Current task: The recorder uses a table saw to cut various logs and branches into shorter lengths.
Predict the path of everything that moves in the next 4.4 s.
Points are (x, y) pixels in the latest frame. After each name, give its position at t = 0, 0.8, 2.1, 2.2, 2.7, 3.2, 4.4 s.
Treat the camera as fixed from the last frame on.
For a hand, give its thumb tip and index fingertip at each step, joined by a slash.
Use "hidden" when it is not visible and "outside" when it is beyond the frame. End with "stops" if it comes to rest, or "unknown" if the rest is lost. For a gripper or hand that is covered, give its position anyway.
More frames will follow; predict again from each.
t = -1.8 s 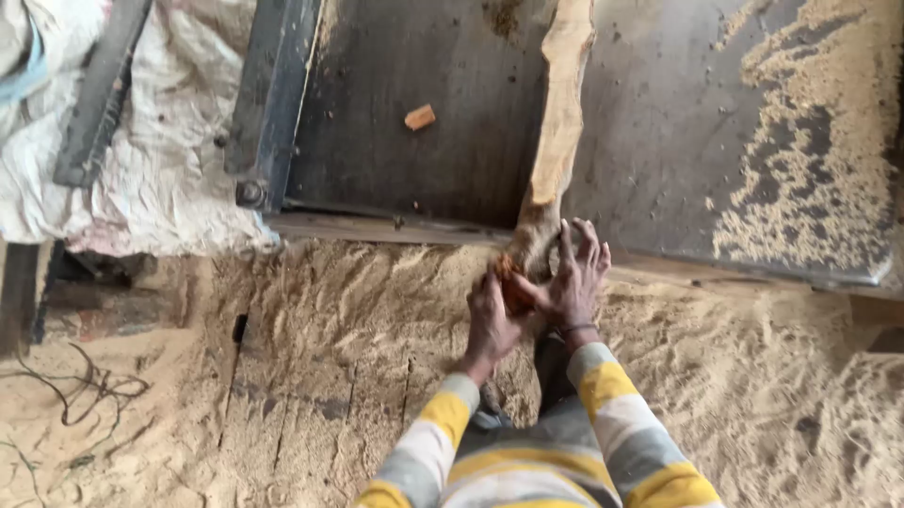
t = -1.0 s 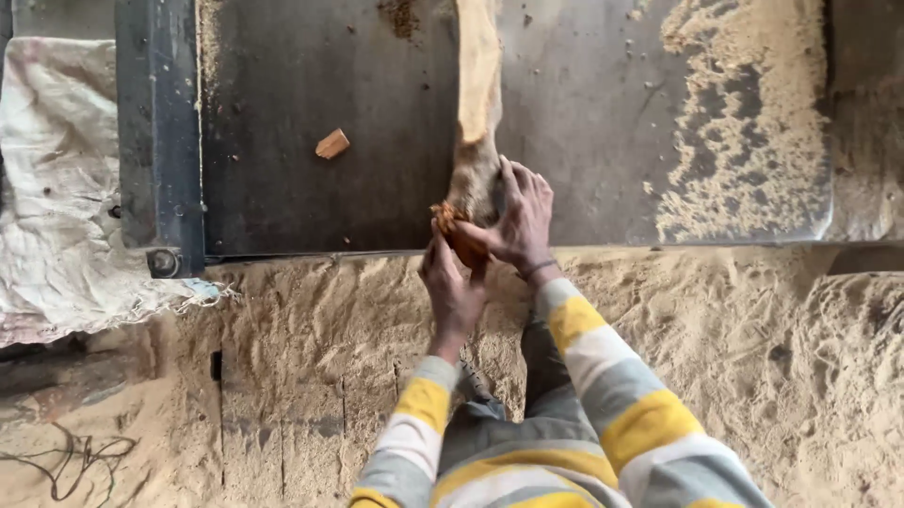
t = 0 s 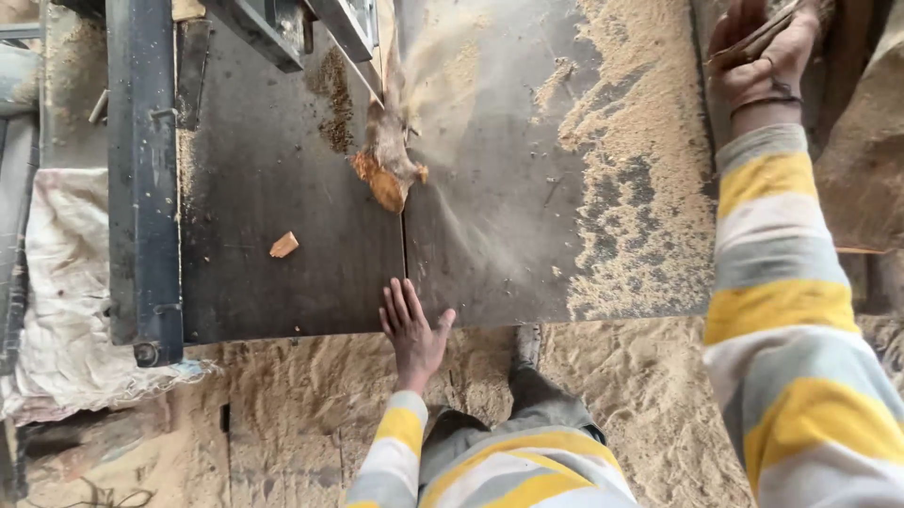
long thin stick: (763, 31) (760, 243) (665, 340) (560, 366) (422, 303) (313, 408) (478, 174)
left hand: (450, 305)/(400, 275) (454, 317)/(403, 277) outside/(424, 468) outside/(382, 481) outside/(364, 489) unknown
right hand: outside (709, 319)/(664, 321) (675, 350)/(627, 360) (567, 388)/(542, 384) (374, 402)/(372, 413) (316, 490)/(322, 469) (523, 249)/(524, 213)

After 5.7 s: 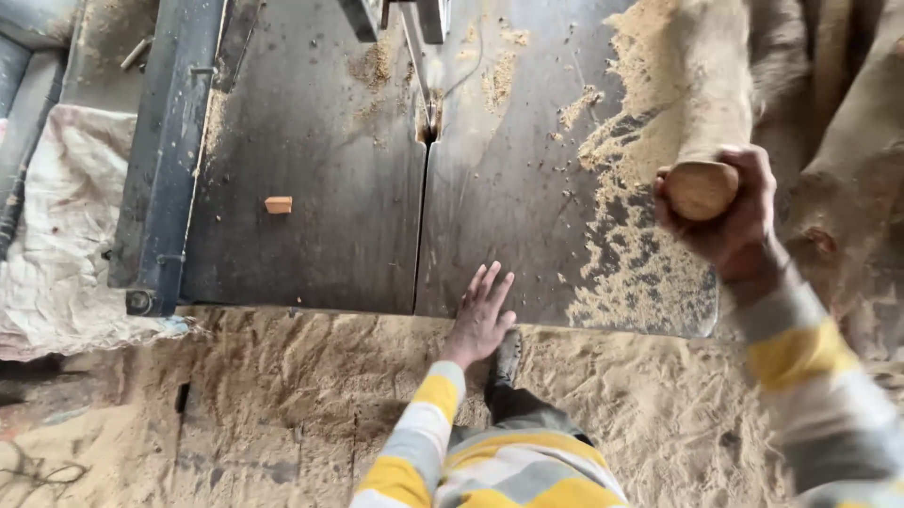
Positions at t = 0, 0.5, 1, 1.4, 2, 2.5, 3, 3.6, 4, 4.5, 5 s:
short straight log with red marks: (712, 92) (480, 270) (427, 287) (415, 253) (410, 220) (411, 175) (412, 157) (420, 69) (420, 69) hidden hidden
crooked pale log with splintered stub: hidden (715, 100) (715, 100) (715, 100) (715, 100) (715, 100) (715, 100) (715, 100) (753, 46) (703, 56) (479, 278)
left hand: (512, 310)/(508, 271) (476, 445)/(447, 368) (445, 449)/(406, 395) (437, 415)/(411, 367) (425, 377)/(407, 323) (420, 306)/(388, 250) (414, 285)/(390, 244) (439, 288)/(404, 252) (445, 299)/(411, 259) (450, 292)/(416, 252) (457, 399)/(459, 372)
right hand: (697, 161)/(666, 182) (447, 423)/(497, 361) (432, 418)/(464, 361) (409, 370)/(450, 323) (410, 325)/(446, 295) (420, 245)/(439, 231) (449, 217)/(447, 227) (550, 112)/(562, 109) (680, 86)/(779, 81) (748, 108)/(713, 131) (456, 440)/(451, 423)

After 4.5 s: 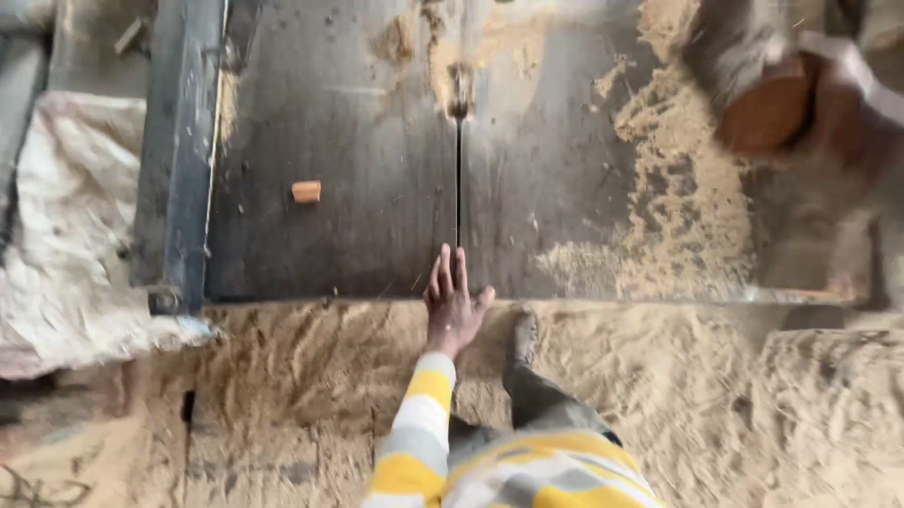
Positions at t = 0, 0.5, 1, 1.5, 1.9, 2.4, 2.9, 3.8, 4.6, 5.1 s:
crooked pale log with splintered stub: (756, 56) (538, 278) (448, 332) (415, 349) (398, 316) (393, 275) (380, 237) (440, 280) (447, 209) (456, 176)
left hand: (493, 292)/(457, 251) (518, 401)/(506, 373) outside/(454, 484) outside/(389, 507) outside/(378, 462) (397, 486)/(370, 411) (410, 435)/(378, 360) (477, 494)/(449, 403) (489, 399)/(446, 315) (495, 366)/(457, 295)
right hand: (803, 108)/(757, 131) (521, 443)/(505, 426) (543, 430)/(540, 411) (450, 472)/(436, 463) (426, 418)/(412, 413) (419, 376)/(408, 372) (414, 323)/(412, 315) (461, 396)/(486, 369) (500, 276)/(492, 285) (506, 255)/(513, 278)

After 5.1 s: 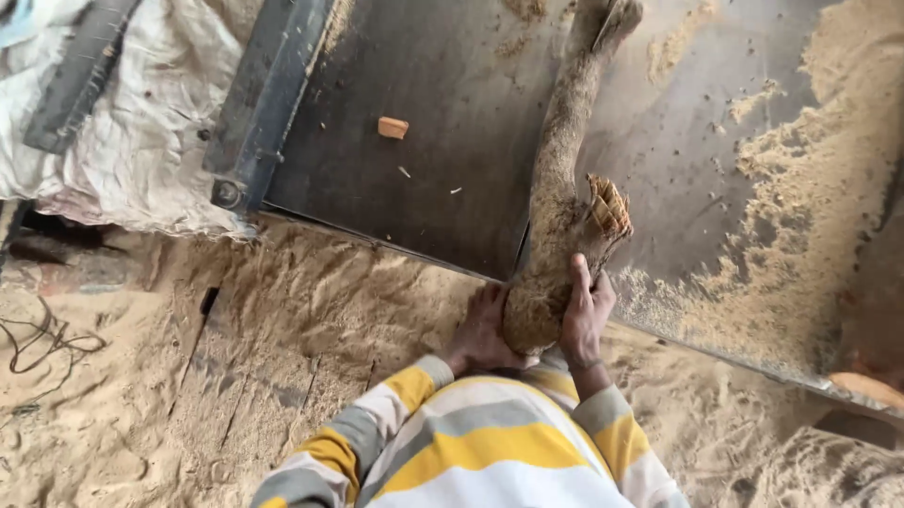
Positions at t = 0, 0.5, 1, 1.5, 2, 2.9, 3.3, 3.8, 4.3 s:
crooked pale log with splintered stub: (558, 162) (568, 133) (566, 125) (581, 102) (612, 47) hidden hidden hidden hidden
dark bent branch with cut stub: hidden hidden hidden hidden hidden (713, 170) (551, 283) (508, 239) (512, 204)
left hand: (532, 362)/(515, 281) (546, 324)/(525, 243) (552, 304)/(518, 232) (565, 274)/(524, 224) (601, 198)/(530, 154) (554, 331)/(521, 282) (530, 426)/(494, 344) (496, 348)/(475, 296) (503, 308)/(485, 269)
right hand: (581, 257)/(576, 282) (596, 206)/(583, 221) (594, 184)/(583, 205) (610, 136)/(597, 159) (637, 51)/(630, 87) (619, 282)/(696, 219) (514, 448)/(556, 375) (485, 376)/(521, 316) (487, 343)/(523, 285)

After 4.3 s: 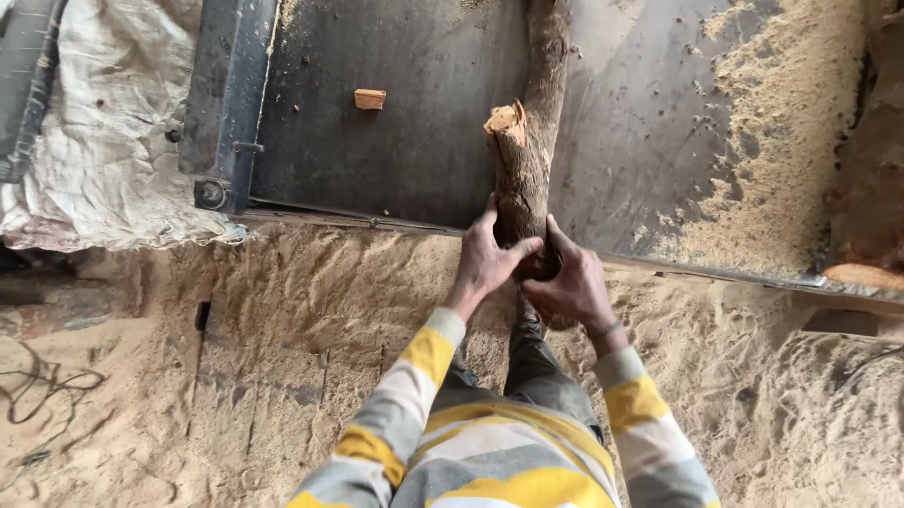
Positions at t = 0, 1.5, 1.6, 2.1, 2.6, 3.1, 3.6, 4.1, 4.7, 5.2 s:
dark bent branch with cut stub: (534, 127) (561, 29) (556, 27) outside outside outside outside outside hidden hidden
large knotty reddish log: (873, 155) (873, 155) (873, 155) (873, 155) (873, 155) (873, 155) (873, 155) (873, 155) (873, 155) (875, 135)
left hand: (539, 240)/(511, 205) (537, 109)/(527, 90) (525, 106)/(519, 79) (558, 158)/(549, 155) (607, 152)/(595, 104) (566, 213)/(571, 151) (552, 230)/(570, 175) (553, 235)/(567, 180) (605, 236)/(613, 193) (859, 290)/(768, 264)
right hand: (528, 278)/(556, 212) (596, 122)/(587, 152) (592, 113)/(585, 149) (599, 60)/(596, 93) (614, 22)/(612, 53) outside/(616, 3) (700, 26)/(696, 27) (806, 207)/(903, 187) (883, 233)/(887, 228) (888, 301)/outside

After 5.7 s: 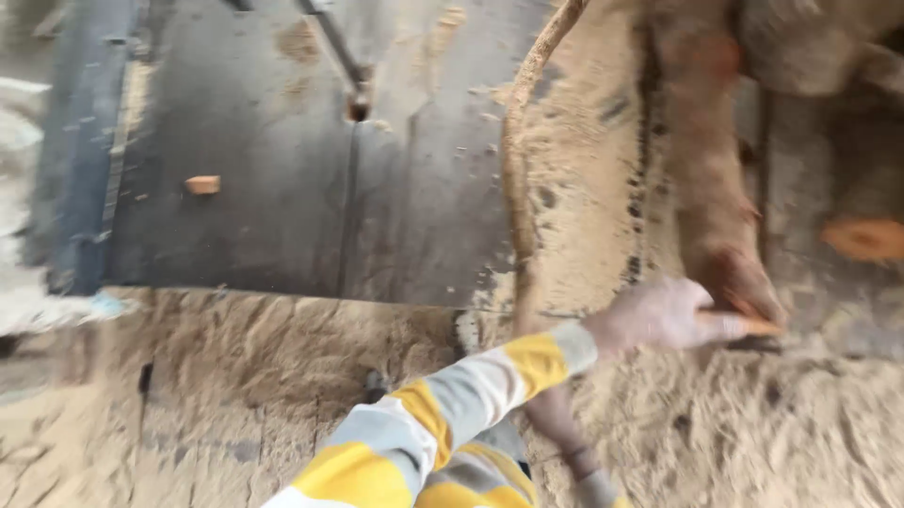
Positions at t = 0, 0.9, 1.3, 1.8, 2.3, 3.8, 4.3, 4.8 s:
slender wavy branch: (517, 162) (232, 221) (307, 236) hidden hidden hidden hidden hidden
large knotty reddish log: (706, 148) (492, 227) (492, 227) (492, 227) (592, 150) hidden hidden (590, 238)
left hand: (739, 314)/(688, 322) (303, 379)/(286, 336) (333, 423)/(318, 360) (351, 413)/(338, 366) (395, 391)/(389, 363) (594, 296)/(589, 295) (585, 278)/(583, 285) (334, 262)/(326, 266)
right hand: (519, 391)/(529, 364) (281, 350)/(318, 302) (389, 393)/(397, 384) (512, 286)/(530, 288) (619, 239)/(691, 223) unknown

